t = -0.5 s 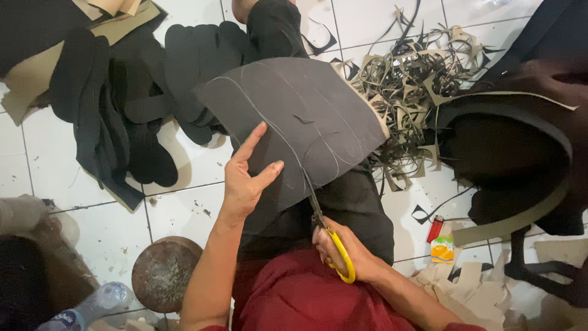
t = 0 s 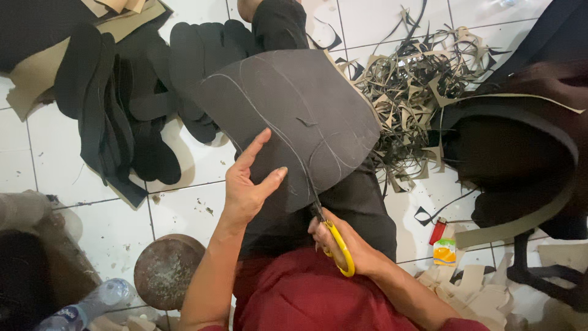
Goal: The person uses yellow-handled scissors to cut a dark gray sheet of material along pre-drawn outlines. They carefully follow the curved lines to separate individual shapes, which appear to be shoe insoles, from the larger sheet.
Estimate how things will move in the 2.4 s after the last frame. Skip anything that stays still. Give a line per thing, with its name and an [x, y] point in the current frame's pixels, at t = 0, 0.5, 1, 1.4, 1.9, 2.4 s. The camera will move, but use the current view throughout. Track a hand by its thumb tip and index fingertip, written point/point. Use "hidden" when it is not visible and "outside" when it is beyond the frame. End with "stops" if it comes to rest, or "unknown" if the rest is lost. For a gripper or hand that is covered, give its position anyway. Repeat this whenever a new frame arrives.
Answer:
yellow-handled scissors: [326, 223] [326, 220] [319, 221] [317, 212] [320, 210] [321, 209]
dark gray sheet with drawn insole outlines: [289, 122] [289, 126] [293, 128] [292, 132] stops
left hand: [283, 171]/[270, 135] [281, 174]/[266, 138] [266, 172]/[251, 132] [276, 174]/[253, 131] [279, 176]/[255, 134] [275, 180]/[254, 135]
right hand: [318, 227]/[312, 235] [319, 220]/[326, 238] [321, 225]/[313, 243] [314, 220]/[301, 230] [314, 214]/[314, 230] [315, 212]/[326, 228]

